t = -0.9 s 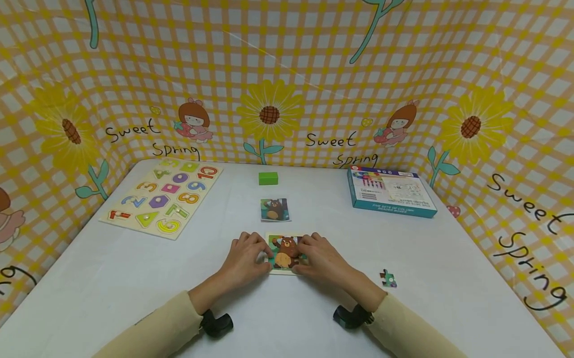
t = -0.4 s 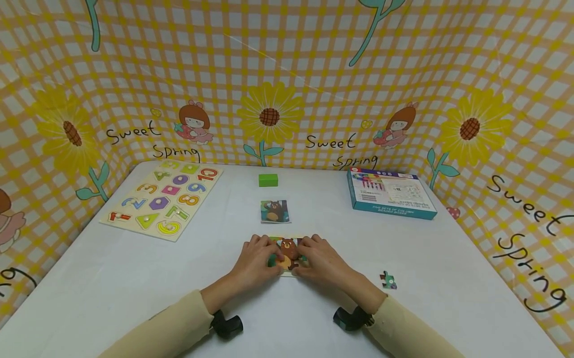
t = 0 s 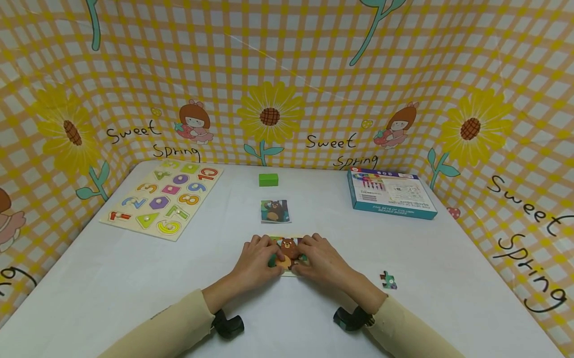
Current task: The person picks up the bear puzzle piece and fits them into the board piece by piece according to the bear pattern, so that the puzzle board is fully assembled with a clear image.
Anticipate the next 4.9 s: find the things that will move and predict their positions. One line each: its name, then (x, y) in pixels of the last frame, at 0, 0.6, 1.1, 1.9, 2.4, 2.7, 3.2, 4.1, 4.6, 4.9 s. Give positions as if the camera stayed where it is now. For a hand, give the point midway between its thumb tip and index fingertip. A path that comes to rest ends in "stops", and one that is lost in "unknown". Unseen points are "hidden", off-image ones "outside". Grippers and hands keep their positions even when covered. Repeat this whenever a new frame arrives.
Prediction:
teal and brown jigsaw piece: (388, 280) (388, 280) (388, 280) (389, 278) (388, 280) (388, 281) (385, 279) (325, 267) (306, 265) (303, 265)
right hand: (309, 263) (309, 264) (330, 263) (393, 274) (403, 280) (404, 281) (402, 281) (344, 268) (326, 266) (322, 265)

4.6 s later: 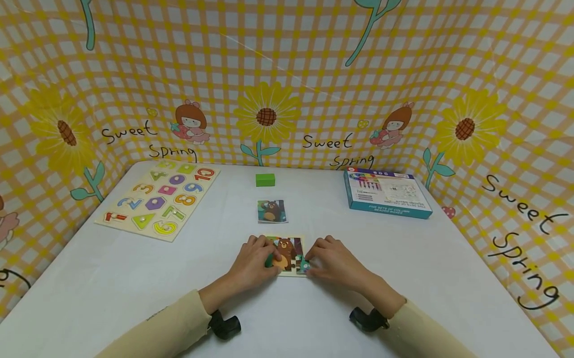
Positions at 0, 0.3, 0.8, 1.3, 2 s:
left hand: (295, 264) (294, 264) (296, 263) (308, 265) unknown

